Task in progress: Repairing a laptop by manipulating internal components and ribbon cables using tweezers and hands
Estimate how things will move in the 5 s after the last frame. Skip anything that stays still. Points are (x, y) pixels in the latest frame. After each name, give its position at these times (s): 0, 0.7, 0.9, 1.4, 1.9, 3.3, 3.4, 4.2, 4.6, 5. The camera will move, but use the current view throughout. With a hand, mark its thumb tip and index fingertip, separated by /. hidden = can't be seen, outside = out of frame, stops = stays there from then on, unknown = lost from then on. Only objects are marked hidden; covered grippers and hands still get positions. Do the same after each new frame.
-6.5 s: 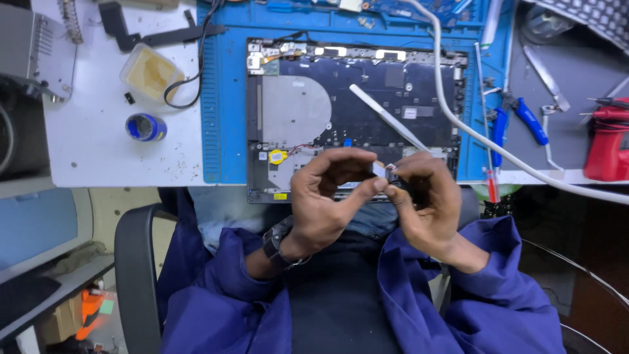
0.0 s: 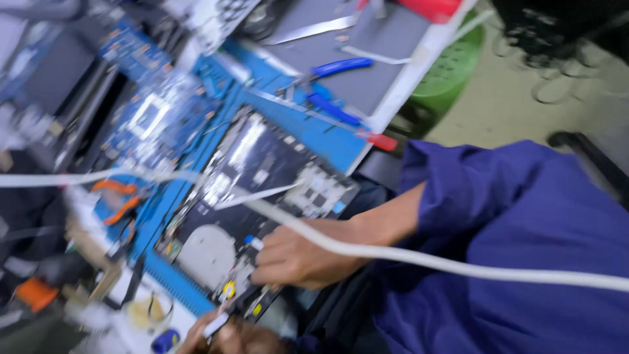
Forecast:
metal tweezers: (258, 196) (228, 210) (229, 219) (298, 267) (296, 262) (292, 269) (292, 270) (284, 252) (286, 269) (288, 272)
small black laptop speaker module: (232, 310) (234, 250) (236, 258) (237, 267) (245, 266) (246, 261) (246, 260) (247, 259) (241, 260) (239, 261)
left hand: (225, 323)/(201, 330) (235, 264)/(220, 253) (234, 271)/(219, 260) (236, 267)/(231, 266) (241, 266)/(233, 263) (248, 265)/(240, 266) (248, 265)/(241, 265) (249, 265)/(243, 266) (237, 267)/(239, 267) (234, 269)/(238, 266)
right hand: (269, 288)/(263, 277) (248, 208)/(248, 197) (244, 215)/(244, 210) (275, 275)/(276, 262) (270, 258)/(269, 257) (267, 261)/(263, 256) (267, 262)/(263, 258) (261, 255)/(262, 252) (262, 261)/(261, 259) (265, 262)/(262, 261)

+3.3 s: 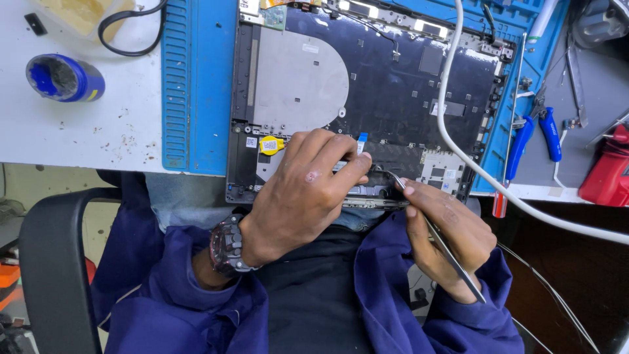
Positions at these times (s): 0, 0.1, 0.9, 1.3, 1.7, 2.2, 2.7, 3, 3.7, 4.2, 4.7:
metal tweezers: (442, 244) (440, 244) (455, 223) (439, 237) (432, 240) (431, 235) (436, 234) (443, 237) (448, 219) (466, 220) (463, 217)
left hand: (367, 171)/(362, 163) (367, 172)/(362, 164) (365, 171)/(364, 167) (359, 160)/(362, 164) (354, 158)/(363, 162) (364, 166)/(363, 154) (365, 165)/(363, 154) (365, 165)/(363, 154) (362, 163)/(362, 152) (346, 155)/(355, 152) (350, 156)/(355, 155)
right hand: (412, 203)/(408, 191) (411, 203)/(405, 193) (412, 190)/(402, 183) (410, 197)/(402, 191) (407, 199)/(400, 193) (408, 197)/(401, 190) (410, 197)/(405, 188) (417, 196)/(409, 188) (410, 193)/(402, 185) (415, 195)/(422, 192) (399, 186)/(393, 181)

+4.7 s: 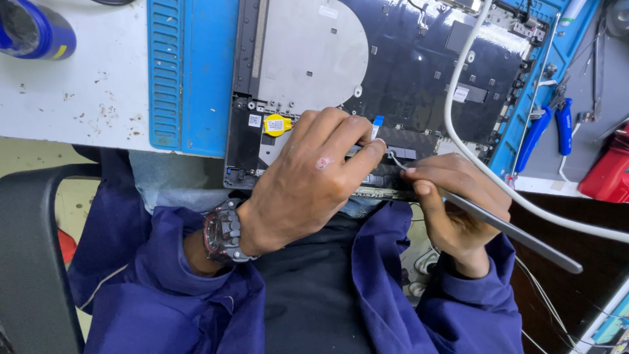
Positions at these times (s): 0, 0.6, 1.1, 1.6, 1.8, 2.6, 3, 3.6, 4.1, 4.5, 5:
metal tweezers: (486, 216) (498, 189) (417, 250) (480, 282) (483, 285) (488, 291) (481, 297) (483, 243) (448, 227) (449, 222) (408, 238)
small black laptop speaker module: (391, 152) (393, 153) (394, 160) (427, 186) (433, 184) (451, 187) (445, 192) (401, 153) (396, 141) stops
left hand: (367, 143)/(373, 143) (369, 135)/(371, 140) (376, 151)/(373, 148) (375, 193)/(413, 181) (429, 201)/(408, 167) (445, 209)/(421, 179) (428, 206)/(420, 184) (396, 154)/(377, 159) (368, 136)/(375, 145) (365, 136)/(374, 145) (380, 136)/(376, 149)
right hand: (420, 180)/(411, 173) (408, 171)/(412, 165) (384, 190)/(386, 183) (432, 218)/(434, 210) (435, 221)/(437, 211) (451, 234)/(446, 217) (445, 243)/(444, 221) (444, 191)/(452, 190) (404, 181)/(422, 183) (404, 171)/(420, 185) (397, 176)/(390, 185)

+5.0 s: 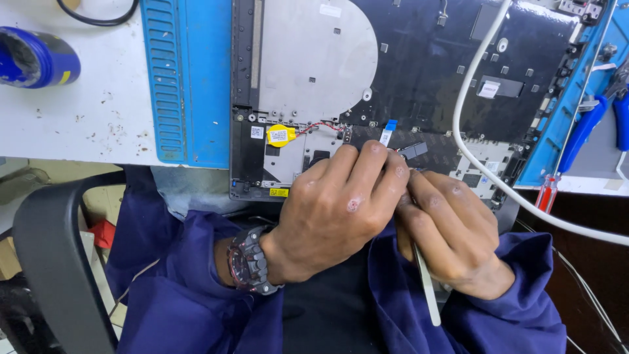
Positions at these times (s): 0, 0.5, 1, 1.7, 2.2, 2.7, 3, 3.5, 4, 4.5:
metal tweezers: (421, 261) (467, 279) (541, 301) (625, 308) (615, 298) (561, 288) (566, 271) (576, 273) (566, 264) (491, 271)
small black laptop speaker module: (409, 152) (417, 157) (432, 161) (453, 182) (449, 186) (450, 186) (448, 189) (440, 187) (441, 192) (430, 186)
left hand: (389, 150)/(386, 162) (396, 157)/(396, 161) (416, 168)/(412, 159) (448, 211)/(434, 172) (442, 209)/(434, 171) (449, 211)/(433, 171) (446, 208)/(430, 175) (440, 205)/(421, 175) (441, 213)/(424, 178) (431, 206)/(414, 174)
right hand: (409, 193)/(403, 200) (423, 207)/(424, 206) (491, 236)/(449, 207) (519, 235)/(509, 193) (508, 218)/(492, 199) (470, 218)/(465, 204) (470, 205)/(462, 192) (484, 202)/(476, 189) (468, 210)/(462, 192) (437, 206)/(434, 200)

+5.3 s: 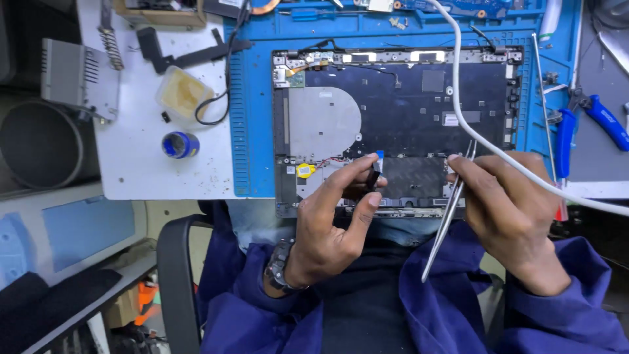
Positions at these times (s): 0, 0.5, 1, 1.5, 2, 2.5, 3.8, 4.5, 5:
metal tweezers: (449, 211) (431, 172) (424, 176) (424, 176) (424, 176) (424, 176) (412, 213) (409, 212) (441, 184)
small black laptop speaker module: (372, 178) (363, 180) (389, 200) (404, 204) (406, 210) (402, 211) hidden hidden (417, 168)
left hand: (376, 195)/(372, 159) (376, 199)/(356, 164) (390, 196)/(358, 171) (396, 196)/(380, 190) (394, 197)/(383, 193) (392, 199)/(384, 196) (387, 209)/(366, 219) (384, 207)/(387, 197) (409, 183)/(410, 154)
right hand: (457, 171)/(450, 160) (461, 168)/(459, 152) (414, 228)/(414, 193) (417, 222)/(402, 200) (421, 217)/(404, 204) (418, 222)/(403, 205) (456, 236)/(426, 213) (440, 238)/(419, 208) (465, 196)/(447, 180)

